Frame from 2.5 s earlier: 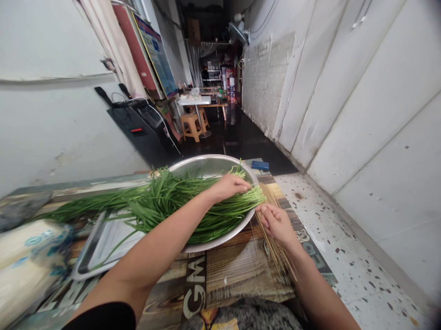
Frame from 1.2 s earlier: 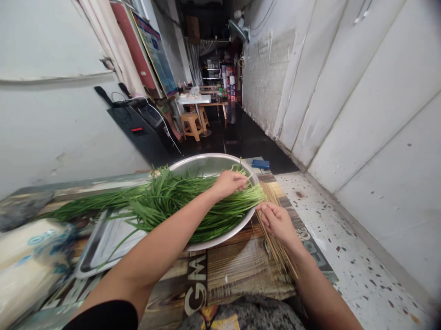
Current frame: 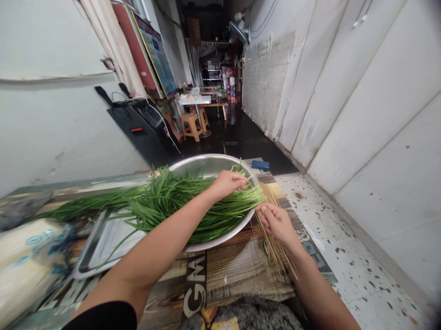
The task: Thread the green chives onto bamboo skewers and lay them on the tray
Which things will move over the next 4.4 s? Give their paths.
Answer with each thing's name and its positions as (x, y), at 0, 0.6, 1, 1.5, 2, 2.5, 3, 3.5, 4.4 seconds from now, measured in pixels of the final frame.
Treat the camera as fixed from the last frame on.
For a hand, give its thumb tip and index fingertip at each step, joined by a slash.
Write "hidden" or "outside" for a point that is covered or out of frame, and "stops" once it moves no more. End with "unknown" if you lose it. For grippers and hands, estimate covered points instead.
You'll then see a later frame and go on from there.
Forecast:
green chive stalk: hidden hidden hidden hidden hidden (234, 182) (243, 178) (247, 180) (247, 180)
left hand: (245, 182)/(248, 182) (245, 182)/(249, 182) (245, 184)/(248, 183) (237, 183)/(240, 182) (234, 193)/(234, 192) (230, 188)/(235, 187) (241, 181)/(244, 182) (247, 183)/(247, 184) (246, 183)/(246, 183)

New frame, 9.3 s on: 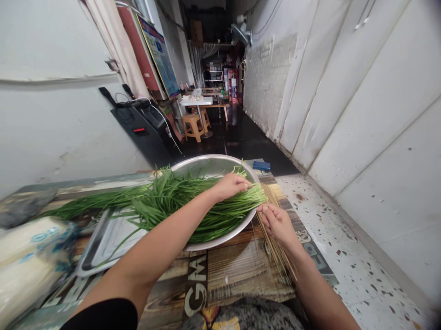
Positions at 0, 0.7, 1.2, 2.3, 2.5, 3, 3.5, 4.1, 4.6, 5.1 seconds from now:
green chive stalk: hidden hidden hidden hidden hidden (240, 177) (247, 179) (247, 179) (247, 180) (250, 183)
left hand: (248, 186)/(252, 187) (236, 189)/(235, 188) (239, 183)/(239, 184) (237, 185)/(239, 185) (233, 190)/(236, 189) (238, 182)/(239, 185) (246, 181)/(246, 182) (247, 182)/(248, 184) (247, 183)/(248, 183) (245, 186)/(250, 184)

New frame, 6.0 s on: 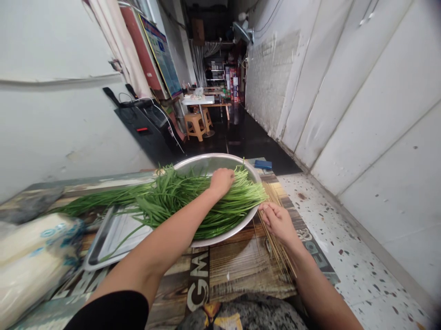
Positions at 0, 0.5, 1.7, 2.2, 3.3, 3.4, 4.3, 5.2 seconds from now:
green chive stalk: hidden (240, 170) (248, 179) (249, 179) hidden hidden hidden hidden
green chive stalk: hidden hidden hidden hidden hidden (232, 173) (246, 176) (249, 179)
left hand: (234, 180)/(233, 180) (236, 178)/(240, 177) (248, 182)/(249, 183) (247, 182)/(249, 181) (235, 181)/(234, 178) (232, 181)/(232, 176) (245, 179)/(248, 178) (245, 182)/(250, 181)

